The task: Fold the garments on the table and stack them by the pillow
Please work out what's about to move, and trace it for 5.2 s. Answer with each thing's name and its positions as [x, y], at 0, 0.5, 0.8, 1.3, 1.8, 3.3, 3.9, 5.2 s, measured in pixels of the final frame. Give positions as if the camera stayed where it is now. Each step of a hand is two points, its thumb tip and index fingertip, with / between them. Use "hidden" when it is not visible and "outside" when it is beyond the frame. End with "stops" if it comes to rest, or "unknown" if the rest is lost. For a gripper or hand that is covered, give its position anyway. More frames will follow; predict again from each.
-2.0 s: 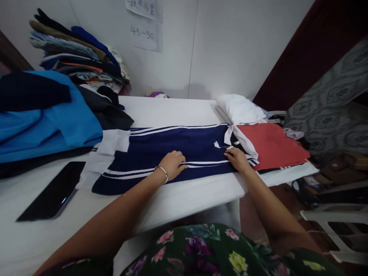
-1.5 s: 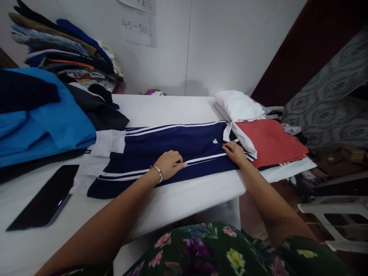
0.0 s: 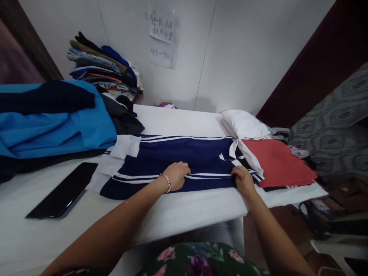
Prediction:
left hand: [182, 177]/[189, 177] [173, 162]/[180, 154] [169, 162]/[177, 153] [168, 163]/[176, 157] [168, 154]/[162, 149] [168, 154]/[162, 149] [168, 152]/[163, 150] [149, 153]/[143, 143]
right hand: [239, 176]/[231, 176] [223, 158]/[215, 151] [219, 154]/[212, 147] [221, 158]/[213, 153] [212, 154]/[210, 151] [194, 146]/[195, 142] [185, 158]/[186, 151] [185, 159]/[183, 152]

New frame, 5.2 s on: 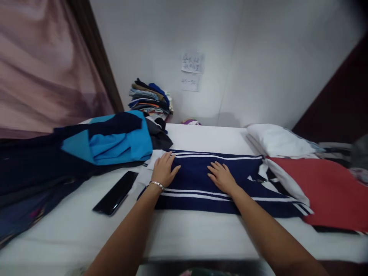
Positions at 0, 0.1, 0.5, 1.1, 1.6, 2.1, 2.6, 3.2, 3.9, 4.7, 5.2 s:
left hand: [177, 165]/[173, 156] [182, 170]/[179, 161] [181, 170]/[178, 162] [181, 170]/[177, 162] [181, 171]/[177, 162] [181, 170]/[177, 161] [177, 168]/[177, 161] [176, 167]/[177, 161] [178, 168]/[177, 161] stops
right hand: [209, 174]/[207, 166] [208, 174]/[206, 167] [225, 165]/[225, 162] [245, 156]/[252, 154] [241, 158]/[243, 156] [230, 172]/[230, 166] [236, 176]/[235, 170] [262, 197]/[262, 186] [273, 208]/[277, 197] [265, 201]/[266, 191] [268, 192]/[265, 182]

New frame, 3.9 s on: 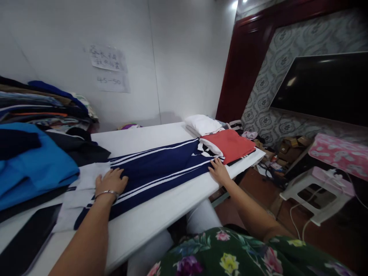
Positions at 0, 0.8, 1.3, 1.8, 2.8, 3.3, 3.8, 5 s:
right hand: [209, 168]/[210, 161] [204, 167]/[204, 160] [205, 160]/[202, 155] [195, 158]/[195, 155] [208, 147]/[209, 146] [206, 144]/[206, 146] [211, 150]/[207, 146] [188, 163]/[186, 157]

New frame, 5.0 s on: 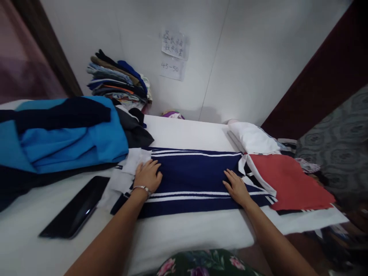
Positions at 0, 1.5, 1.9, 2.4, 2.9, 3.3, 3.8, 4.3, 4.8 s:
left hand: [159, 171]/[161, 165] [160, 172]/[163, 165] [159, 173]/[163, 166] [138, 166]/[131, 160] [138, 166]/[127, 165] [138, 166]/[129, 159] [145, 164]/[138, 165] [136, 165]/[133, 164] [156, 170]/[152, 162]
right hand: [224, 181]/[223, 172] [225, 181]/[225, 172] [224, 177]/[224, 170] [194, 182]/[193, 170] [183, 180]/[182, 167] [180, 184]/[180, 171] unknown

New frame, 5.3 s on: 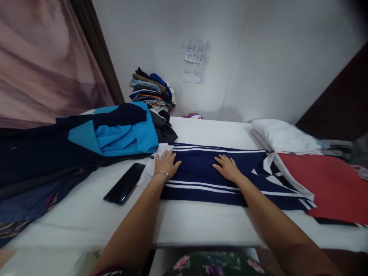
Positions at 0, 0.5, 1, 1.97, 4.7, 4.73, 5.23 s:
navy top with white stripes: [204, 172] [204, 172] [204, 172] [206, 172] [248, 175] stops
left hand: [179, 161]/[177, 154] [179, 159]/[175, 152] [179, 159]/[175, 152] [166, 155]/[154, 156] [265, 178]/[255, 163] [265, 178]/[255, 163] [258, 162]/[251, 156]
right hand: [214, 164]/[215, 157] [240, 161]/[242, 157] [253, 166]/[256, 160] [205, 179]/[204, 167] [291, 162]/[270, 161] [291, 161]/[271, 161] [284, 172]/[290, 164]

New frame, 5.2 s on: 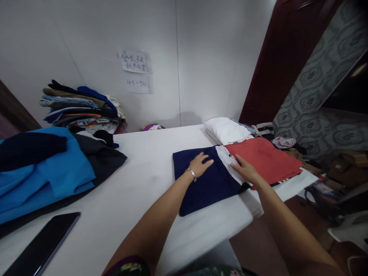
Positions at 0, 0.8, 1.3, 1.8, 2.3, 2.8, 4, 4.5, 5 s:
navy top with white stripes: [208, 176] [181, 179] [179, 187] [178, 188] [176, 189] [179, 187] [177, 189] [187, 188] [182, 190]
left hand: [210, 161]/[206, 156] [160, 163]/[158, 163] [150, 175]/[147, 177] [152, 176]/[146, 175] [151, 177]/[147, 176] [151, 177]/[147, 177] [152, 176]/[147, 176] [159, 177]/[155, 177] [160, 178]/[157, 177]
right hand: [231, 163]/[235, 154] [215, 175]/[216, 164] [201, 156]/[204, 160] [201, 158]/[202, 161] [180, 170]/[182, 160] [194, 151]/[194, 149] [216, 170]/[214, 168] [217, 174]/[219, 163] [217, 189]/[215, 175]

